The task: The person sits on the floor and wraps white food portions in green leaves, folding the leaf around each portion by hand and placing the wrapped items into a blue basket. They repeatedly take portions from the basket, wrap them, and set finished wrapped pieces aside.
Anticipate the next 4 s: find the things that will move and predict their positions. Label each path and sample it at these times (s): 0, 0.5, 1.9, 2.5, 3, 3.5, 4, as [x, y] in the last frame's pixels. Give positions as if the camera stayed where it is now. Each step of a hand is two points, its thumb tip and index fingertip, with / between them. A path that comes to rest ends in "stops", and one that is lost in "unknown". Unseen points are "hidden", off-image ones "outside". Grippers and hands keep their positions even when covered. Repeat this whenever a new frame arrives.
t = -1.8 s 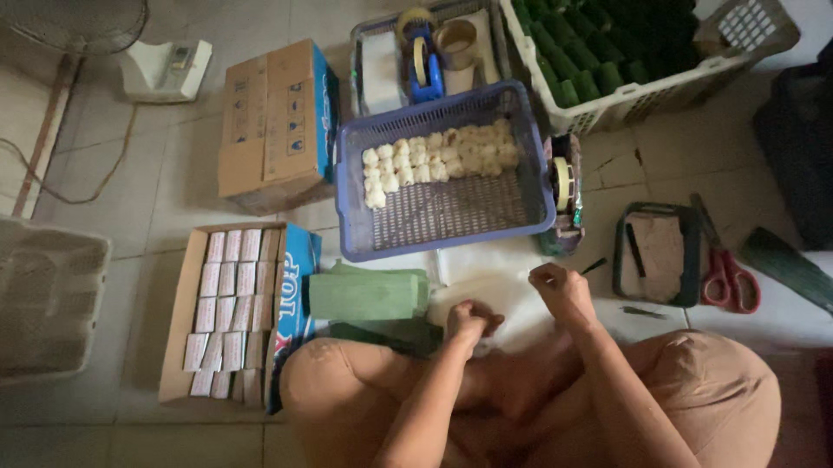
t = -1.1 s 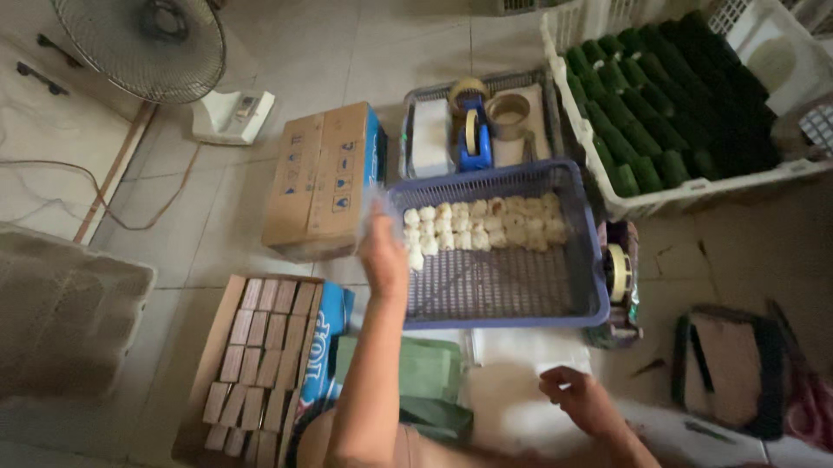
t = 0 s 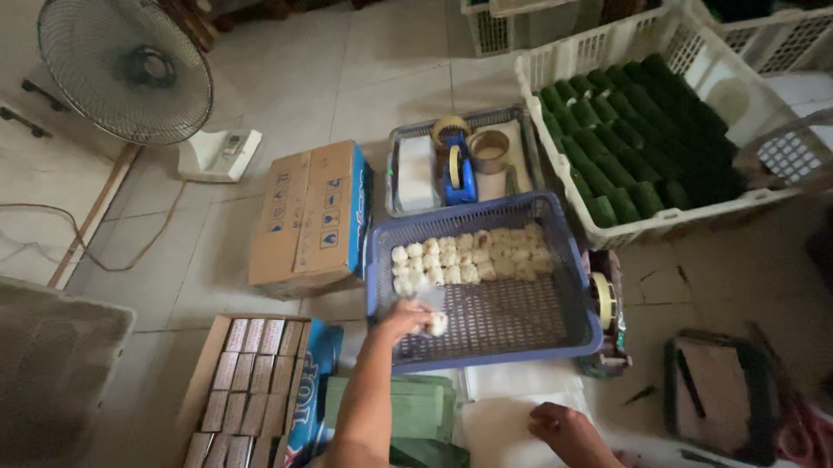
translucent plastic sheet: [419, 302] [451, 261] [504, 391] [445, 403] [473, 401] [496, 393] [489, 416]
white food portion: [437, 322] [523, 304] hidden [432, 413] [475, 407] [507, 403] [505, 422]
green leaf wrapper: [406, 407] [406, 407] [406, 407] [406, 407] [406, 407] [406, 407] [385, 401]
left hand: [440, 314]/[444, 309] [432, 271]/[429, 258] [481, 411]/[478, 374] [448, 416]/[430, 387] [487, 405]/[480, 386] [467, 411]/[466, 393] [351, 374]/[348, 353]
right hand: [528, 423]/[531, 413] [524, 398]/[524, 379] [493, 420]/[493, 400] [489, 433]/[500, 390] [488, 442]/[493, 405] [522, 400]/[510, 388] [504, 429]/[503, 414]

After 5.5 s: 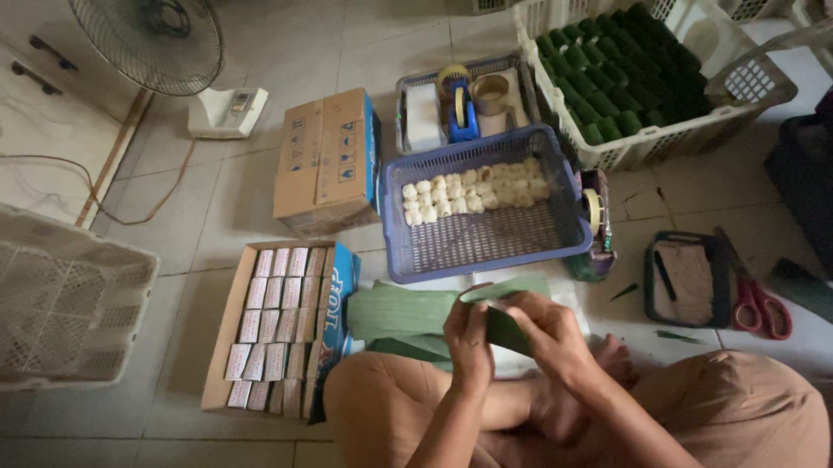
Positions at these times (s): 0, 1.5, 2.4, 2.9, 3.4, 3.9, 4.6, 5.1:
green leaf wrapper: [502, 316] [530, 296] [489, 290] [493, 296] [499, 330] [521, 322] [500, 327] [505, 327]
small clear plastic wrap: hidden [487, 303] [465, 313] [489, 303] [487, 338] [507, 334] [492, 333] [496, 334]
left hand: [478, 302]/[488, 293] [489, 298]/[462, 290] [451, 301]/[459, 301] [496, 304]/[486, 287] [493, 330]/[488, 315] [512, 323]/[506, 306] [497, 323]/[490, 306] [500, 323]/[493, 308]
right hand: [512, 322]/[505, 309] [533, 303]/[533, 293] [502, 296]/[508, 291] [515, 295]/[507, 296] [663, 270]/[664, 275] [687, 275]/[696, 282] [680, 277]/[702, 274] [690, 278]/[697, 277]

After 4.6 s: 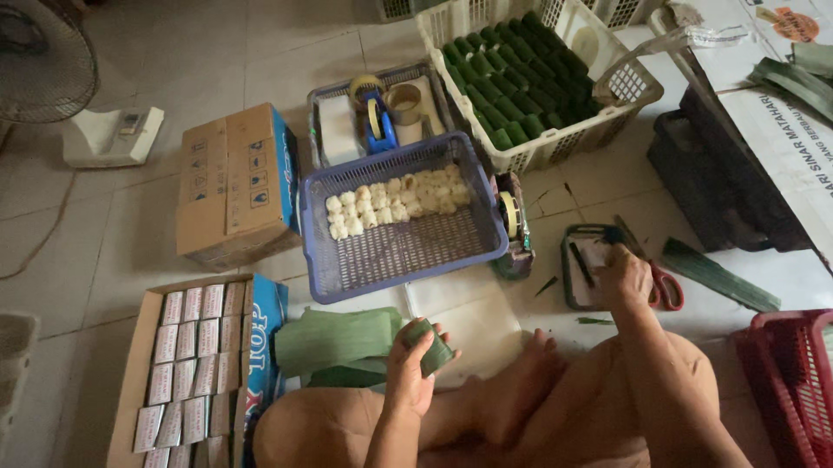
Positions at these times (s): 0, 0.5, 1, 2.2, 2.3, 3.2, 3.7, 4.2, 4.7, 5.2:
green leaf wrapper: [427, 346] [431, 346] [441, 344] [390, 354] [391, 347] [448, 324] [433, 317] [420, 330] [372, 365] [150, 466]
small clear plastic wrap: [427, 346] [430, 346] [440, 345] [397, 351] [398, 345] [450, 328] [438, 318] [429, 328] [392, 355] hidden
white paper label: [597, 255] [592, 260] [606, 256] [407, 343] [417, 348] [461, 313] [446, 310] [431, 323] [397, 350] hidden
left hand: [430, 335]/[422, 318] [432, 335]/[425, 320] [443, 333]/[435, 316] [405, 332]/[391, 323] [409, 334]/[396, 318] [434, 323]/[434, 321] [439, 333]/[432, 329] [427, 338]/[417, 333] [393, 377]/[372, 351] [204, 459]/[190, 456]
right hand: [591, 264]/[608, 259] [599, 265]/[604, 262] [604, 255]/[621, 248] [427, 356]/[422, 322] [422, 370]/[419, 321] [523, 257]/[520, 257] [514, 284]/[513, 280] [439, 332]/[442, 305] [405, 356]/[390, 321] [397, 350]/[384, 311]

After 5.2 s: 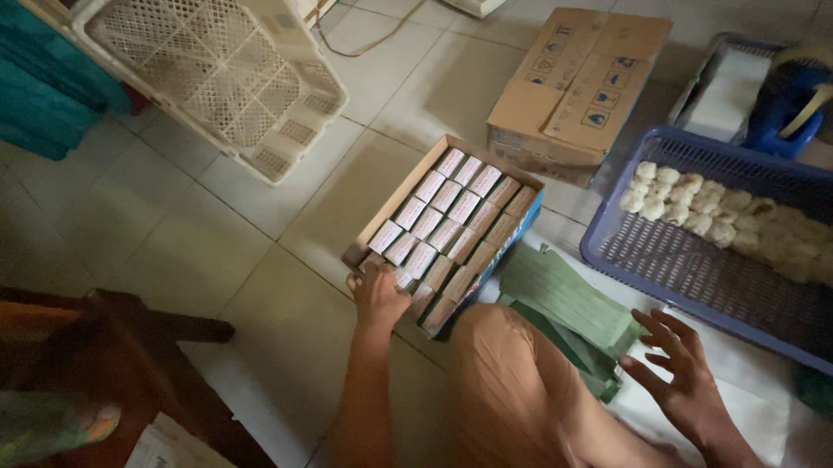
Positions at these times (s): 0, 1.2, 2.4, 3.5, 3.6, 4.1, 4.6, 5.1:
blue plastic basket: [729, 241] [729, 241] [729, 241] [755, 271] [760, 281] [729, 320] [761, 278] [729, 252]
translucent plastic sheet: [709, 419] [688, 405] [659, 397] [484, 278] [488, 260] [550, 278] [685, 395] [761, 402]
left hand: [398, 292]/[391, 281] [690, 432]/[688, 431] [633, 383]/[634, 380] [462, 250]/[463, 256] [471, 234]/[472, 236] [568, 257]/[568, 260] [669, 371]/[662, 383] [724, 371]/[724, 380]
right hand: [624, 361]/[638, 317] [760, 414]/[768, 418] [656, 412]/[645, 413] [719, 327]/[714, 329] [734, 352]/[739, 346] outside outside [801, 188]/[800, 152]

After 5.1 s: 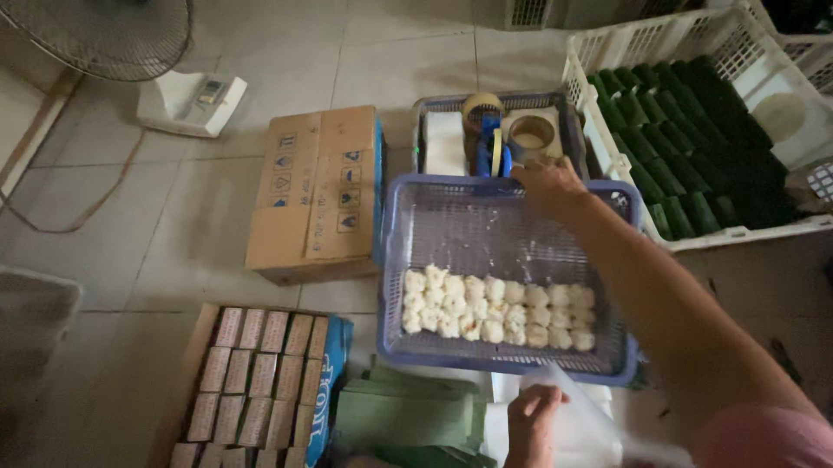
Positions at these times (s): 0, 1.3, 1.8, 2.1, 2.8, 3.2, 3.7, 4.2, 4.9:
translucent plastic sheet: [586, 413] [535, 300] [520, 302] [522, 303] [527, 351] [559, 385] [522, 399] [526, 402] [513, 408]
white food portion: hidden hidden hidden [555, 340] [547, 332] [560, 393] hidden hidden [525, 412]
left hand: [555, 386]/[560, 393] [557, 320]/[556, 323] [569, 335]/[551, 318] [565, 344]/[540, 321] [537, 331]/[533, 315] [519, 377]/[540, 367] [494, 395]/[488, 360] [523, 441]/[509, 391] [518, 421]/[495, 393]
right hand: [525, 202]/[510, 175] [585, 417]/[577, 391] [560, 416]/[546, 377] [559, 416]/[545, 373] [583, 380]/[594, 352] [555, 415]/[575, 376] [516, 439]/[532, 396] [514, 458]/[528, 416] [548, 415]/[528, 399]

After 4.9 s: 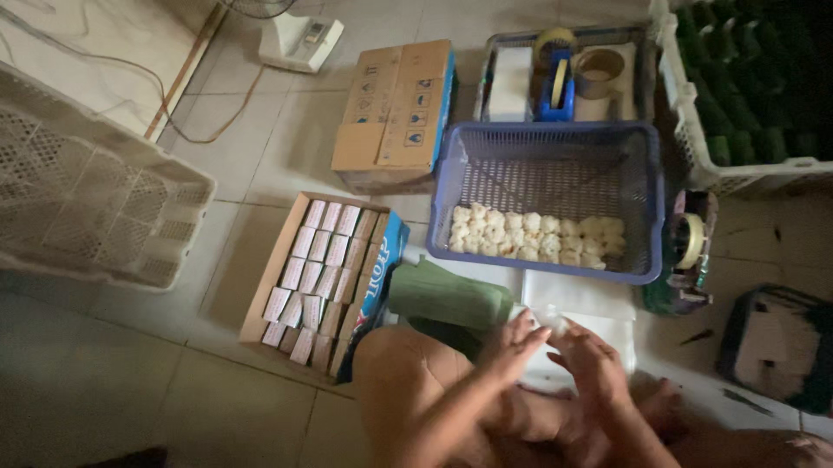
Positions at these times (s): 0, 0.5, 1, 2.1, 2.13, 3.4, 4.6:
translucent plastic sheet: [547, 324] [564, 335] [520, 331] hidden hidden hidden hidden
white food portion: [557, 329] [570, 343] [527, 331] hidden hidden hidden hidden
green leaf wrapper: [448, 296] [443, 293] [493, 338] [558, 317] [557, 324] [576, 305] [578, 329]
small clear plastic wrap: hidden hidden hidden hidden hidden [522, 292] [554, 315]
left hand: [547, 331]/[532, 310] [410, 277]/[403, 270] [482, 291]/[505, 305] [538, 325]/[537, 290] [538, 327]/[535, 292] [522, 291]/[519, 289] [557, 326]/[550, 302]
right hand: [578, 334]/[563, 322] [576, 344]/[568, 330] [543, 333]/[537, 318] [552, 335]/[563, 318] [553, 335]/[560, 321] [567, 311]/[581, 293] [575, 326]/[584, 320]

